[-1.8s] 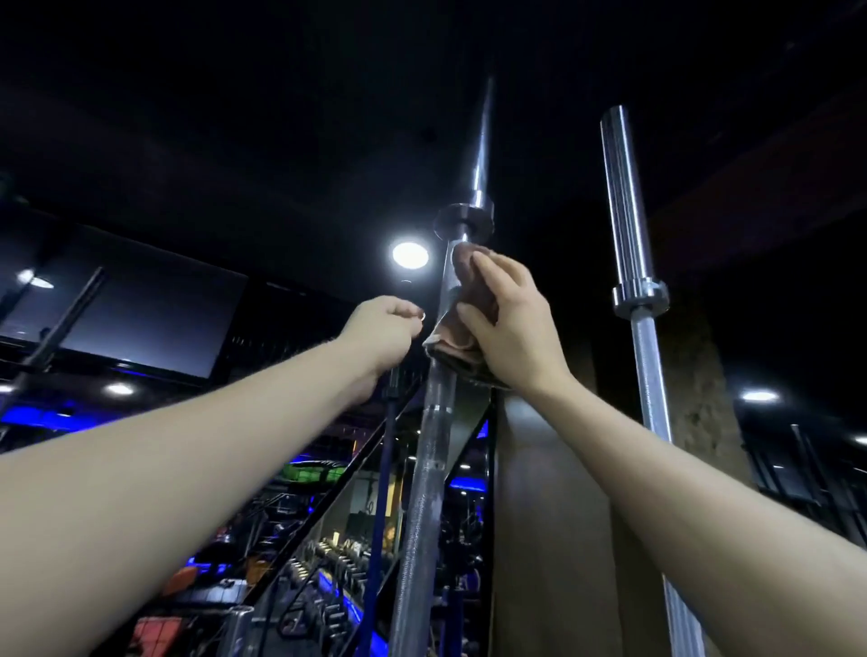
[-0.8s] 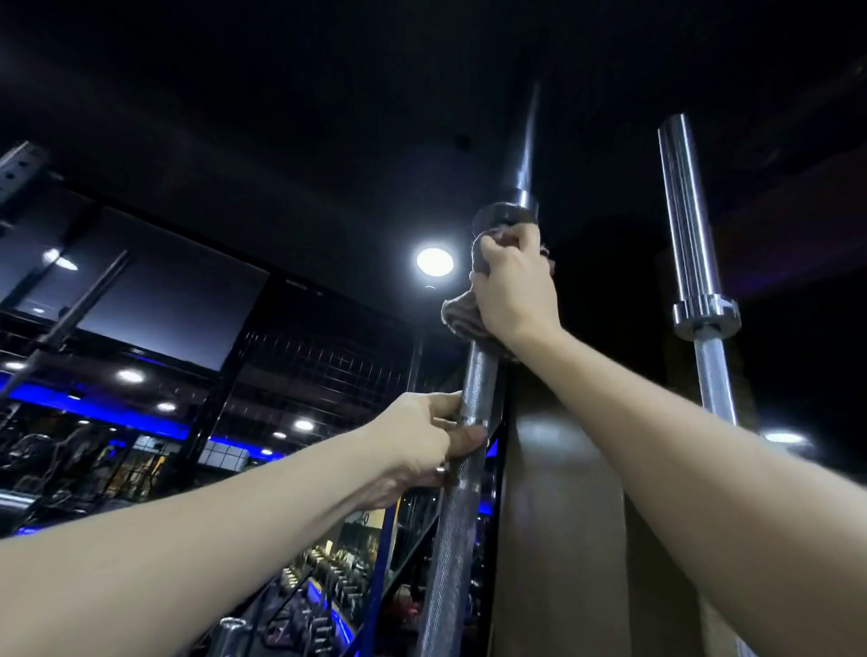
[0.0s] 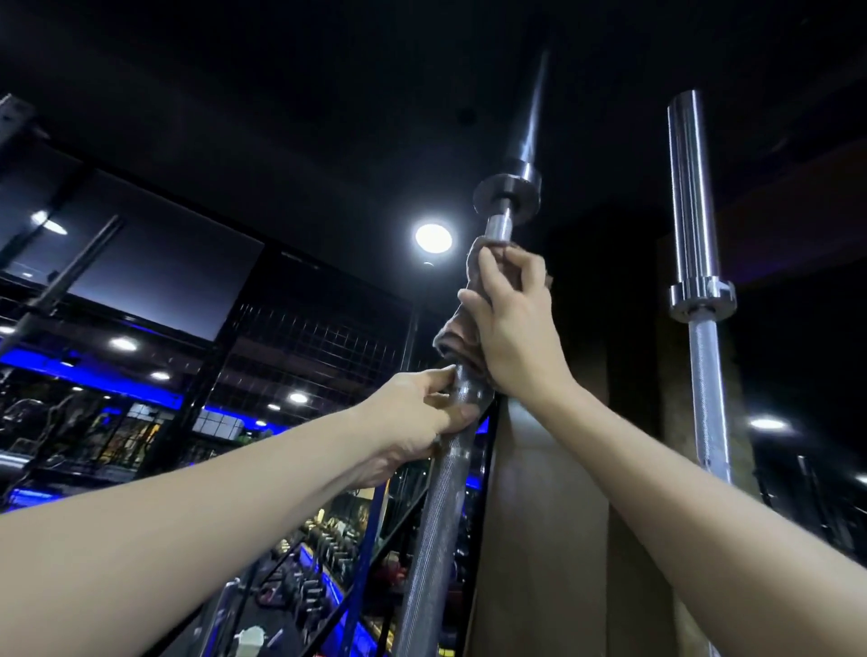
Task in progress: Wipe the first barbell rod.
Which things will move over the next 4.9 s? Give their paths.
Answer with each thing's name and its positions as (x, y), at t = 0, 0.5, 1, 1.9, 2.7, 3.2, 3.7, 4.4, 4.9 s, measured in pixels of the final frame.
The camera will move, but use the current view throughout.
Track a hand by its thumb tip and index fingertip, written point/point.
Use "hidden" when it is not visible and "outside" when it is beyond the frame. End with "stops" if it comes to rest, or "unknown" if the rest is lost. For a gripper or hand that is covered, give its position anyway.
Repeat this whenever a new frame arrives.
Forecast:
brown cleaning cloth: (475, 312) (465, 346) (463, 353) (469, 340) (453, 419) (448, 458) (448, 437) (464, 441) (462, 423)
left hand: (481, 411)/(495, 387) (466, 439)/(469, 396) (455, 494)/(466, 456) (449, 491)/(456, 448) (427, 575)/(432, 491) (424, 583)/(426, 491) (430, 586)/(431, 493) (424, 594)/(429, 502) (417, 591)/(425, 501)
right hand: (464, 284)/(471, 246) (454, 322)/(456, 281) (454, 335)/(463, 287) (463, 312)/(477, 266) (446, 401)/(450, 345) (446, 448)/(446, 386) (432, 421)/(463, 362) (451, 424)/(497, 375) (460, 398)/(500, 356)

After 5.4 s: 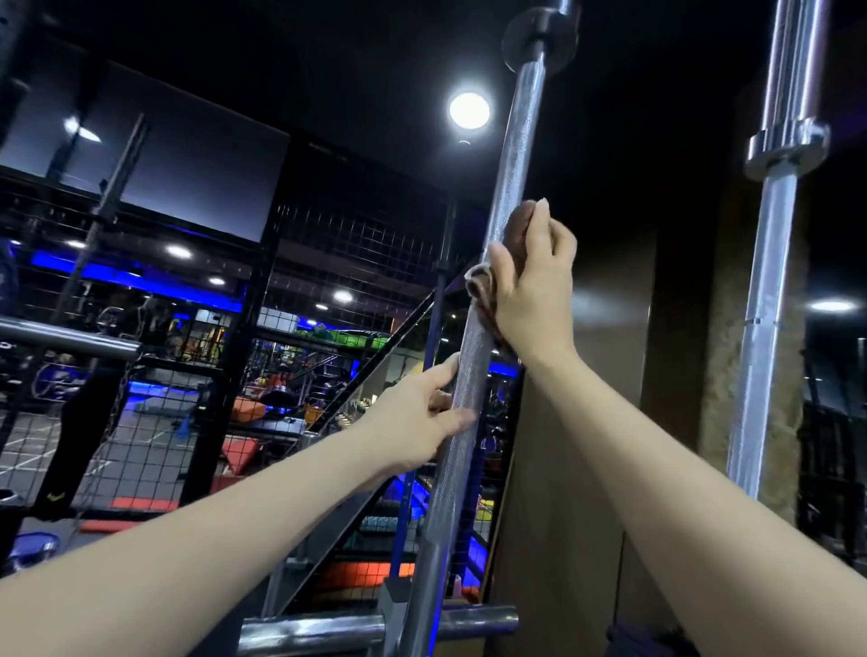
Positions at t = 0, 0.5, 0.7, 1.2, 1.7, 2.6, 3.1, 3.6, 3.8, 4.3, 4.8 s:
brown cleaning cloth: (501, 268) (494, 274) (497, 312) (497, 359) (510, 364) (503, 323) (494, 326) (486, 320) (491, 275) (487, 296) (486, 316)
left hand: (474, 412)/(479, 347) (474, 412)/(462, 348) (478, 410)/(478, 362) (480, 411)/(481, 357) (477, 409)/(483, 348) (479, 410)/(475, 351) (477, 410)/(472, 348) (476, 408)/(479, 354) (478, 409)/(464, 344) (469, 453)/(461, 403) (464, 456)/(455, 402)
right hand: (497, 248)/(545, 200) (476, 256)/(477, 218) (457, 332)/(453, 308) (484, 353)/(478, 320) (511, 320)/(507, 304) (497, 295)/(505, 276) (483, 321)/(504, 301) (472, 313)/(489, 295) (488, 248)/(497, 233) (488, 271)/(500, 254) (488, 289)/(498, 275)

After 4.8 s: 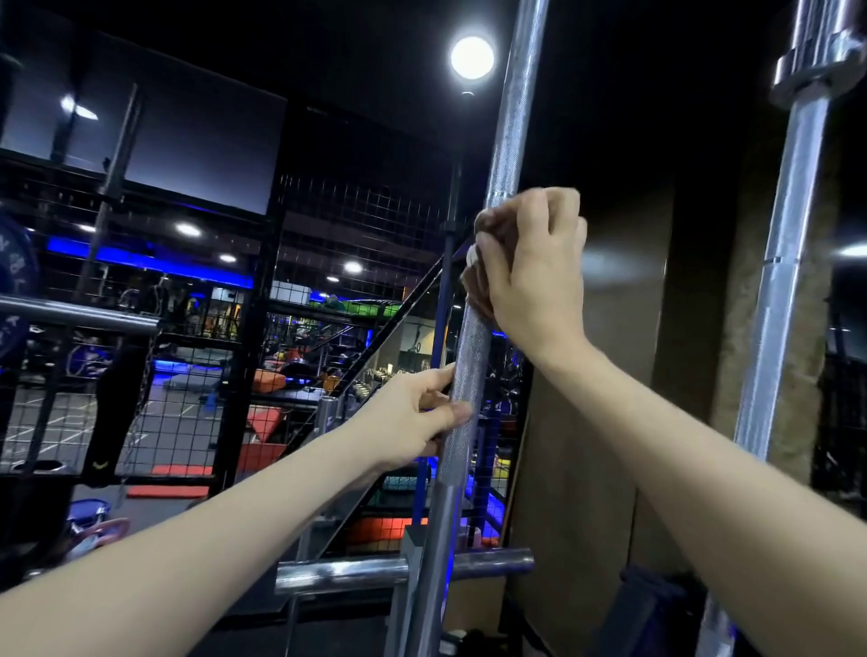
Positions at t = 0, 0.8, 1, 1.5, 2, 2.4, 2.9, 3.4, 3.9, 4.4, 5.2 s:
brown cleaning cloth: (489, 264) (478, 354) (469, 270) (487, 255) (491, 252) (484, 291) (477, 325) (480, 337) (466, 358) (483, 363) (461, 442)
left hand: (472, 402)/(462, 353) (467, 472)/(466, 427) (457, 480)/(467, 444) (461, 482)/(466, 435) (460, 476)/(455, 423) (467, 481)/(467, 440) (460, 482)/(464, 449) (469, 476)/(468, 441) (465, 480)/(467, 443) (451, 513)/(458, 488) (443, 516)/(455, 491)
right hand: (490, 236)/(501, 221) (468, 338)/(487, 325) (468, 249)/(478, 229) (464, 244)/(466, 242) (456, 267)/(450, 262) (447, 316)/(440, 320) (443, 362)/(432, 360) (444, 372)/(438, 364) (442, 356)/(446, 330) (464, 339)/(496, 314) (437, 413)/(474, 379)

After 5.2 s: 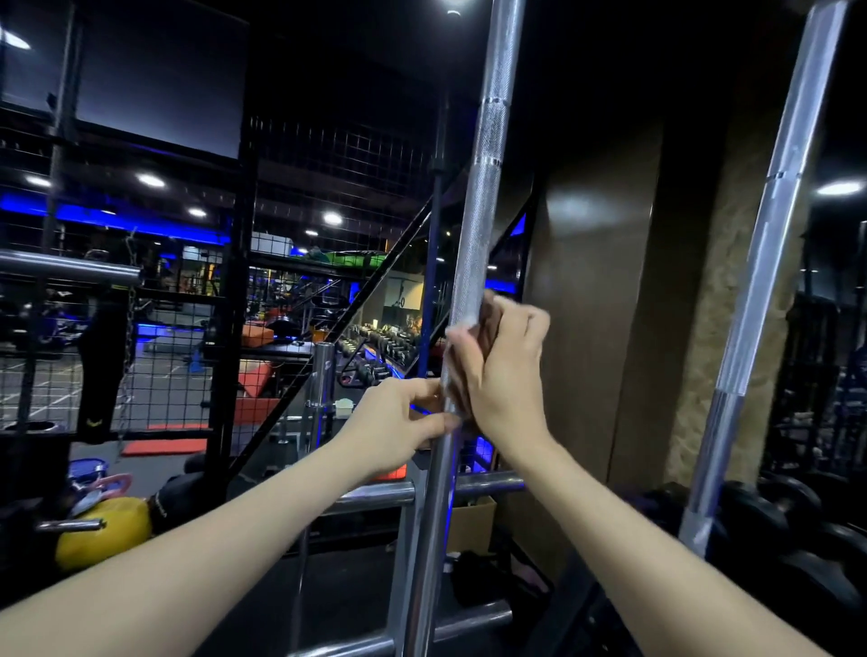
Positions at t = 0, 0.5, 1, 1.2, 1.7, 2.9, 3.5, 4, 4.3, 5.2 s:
brown cleaning cloth: (474, 355) (472, 377) (466, 378) (481, 283) (472, 296) (474, 341) (458, 385) (532, 394) (585, 367) (434, 209)
left hand: (460, 422)/(469, 400) (458, 420)/(465, 396) (453, 422)/(458, 404) (460, 422)/(460, 403) (456, 424)/(457, 407) (452, 471)/(454, 441) (435, 471)/(444, 448) (432, 382)/(441, 384) (553, 320)/(523, 292) (438, 63)/(359, 66)
right hand: (451, 328)/(484, 297) (455, 350)/(480, 321) (446, 353)/(480, 325) (456, 250)/(504, 228) (445, 262)/(502, 237) (448, 305)/(492, 286) (428, 365)/(474, 340) (546, 354)/(552, 335) (617, 285)/(563, 309) (595, 242)/(608, 290)

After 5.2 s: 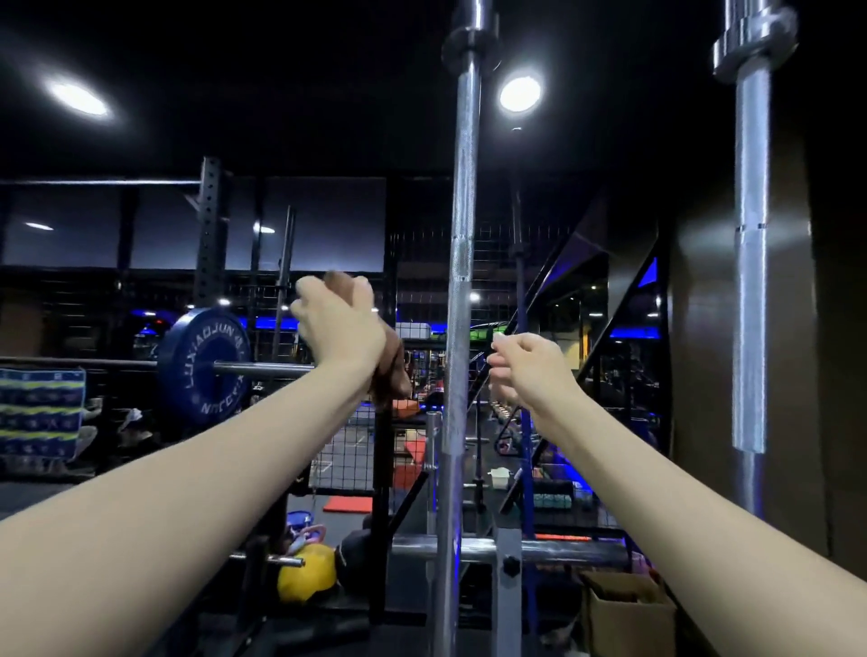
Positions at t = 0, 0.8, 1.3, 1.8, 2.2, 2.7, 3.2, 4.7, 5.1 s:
brown cleaning cloth: (370, 339) (464, 304) (457, 354) (467, 365) (462, 391) (463, 397) (469, 386) (469, 360) (460, 434)
left hand: (350, 276)/(321, 284) (497, 283)/(434, 275) (490, 341)/(447, 335) (472, 336)/(438, 331) (472, 370)/(436, 359) (476, 380)/(440, 365) (477, 370)/(441, 355) (479, 344)/(438, 326) (475, 414)/(441, 406)
right hand: (495, 336)/(506, 368) (483, 280)/(469, 287) (458, 271)/(463, 284) (458, 274)/(467, 287) (454, 278)/(452, 295) (454, 280)/(458, 302) (460, 280)/(464, 303) (446, 293)/(459, 303) (449, 294)/(451, 302)

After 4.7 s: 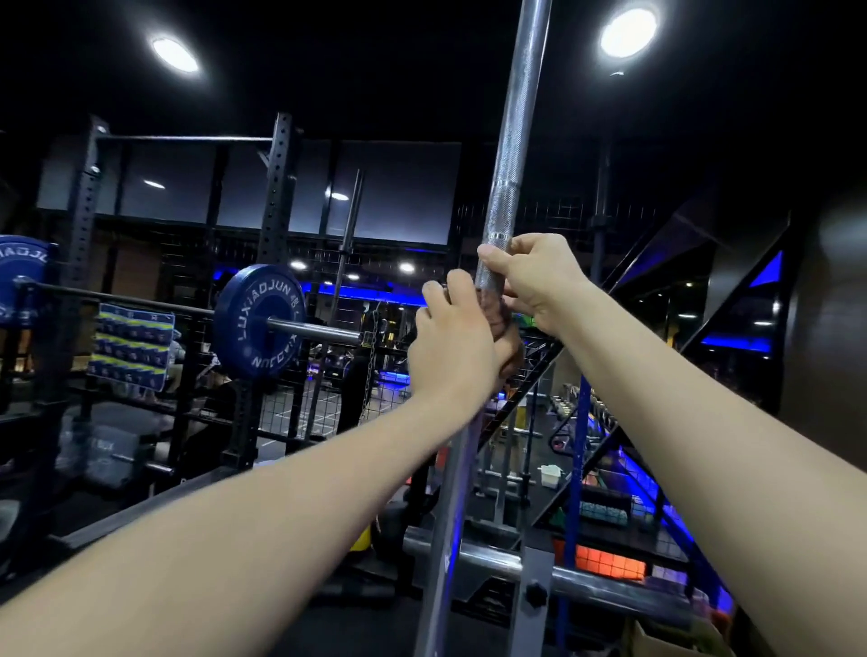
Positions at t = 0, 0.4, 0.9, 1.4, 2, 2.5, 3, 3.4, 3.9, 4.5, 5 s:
brown cleaning cloth: (499, 339) (473, 435) (471, 446) (462, 499) (455, 492) (447, 532) (446, 525) (452, 542) (450, 554) (452, 568) (456, 536)
left hand: (516, 319)/(463, 289) (497, 412)/(453, 394) (490, 422)/(445, 400) (482, 475)/(438, 453) (477, 462)/(435, 445) (467, 506)/(427, 489) (466, 505)/(429, 482) (470, 524)/(434, 502) (473, 535)/(435, 509) (473, 556)/(440, 518) (479, 517)/(443, 482)
right hand: (480, 248)/(495, 261) (483, 247)/(484, 258) (479, 252)/(482, 264) (479, 277)/(483, 298) (459, 364)/(462, 371) (462, 362)/(458, 361) (453, 355)/(452, 365) (464, 364)/(459, 367) (462, 362)/(466, 363) (467, 368)/(478, 371) (465, 365)/(499, 376)

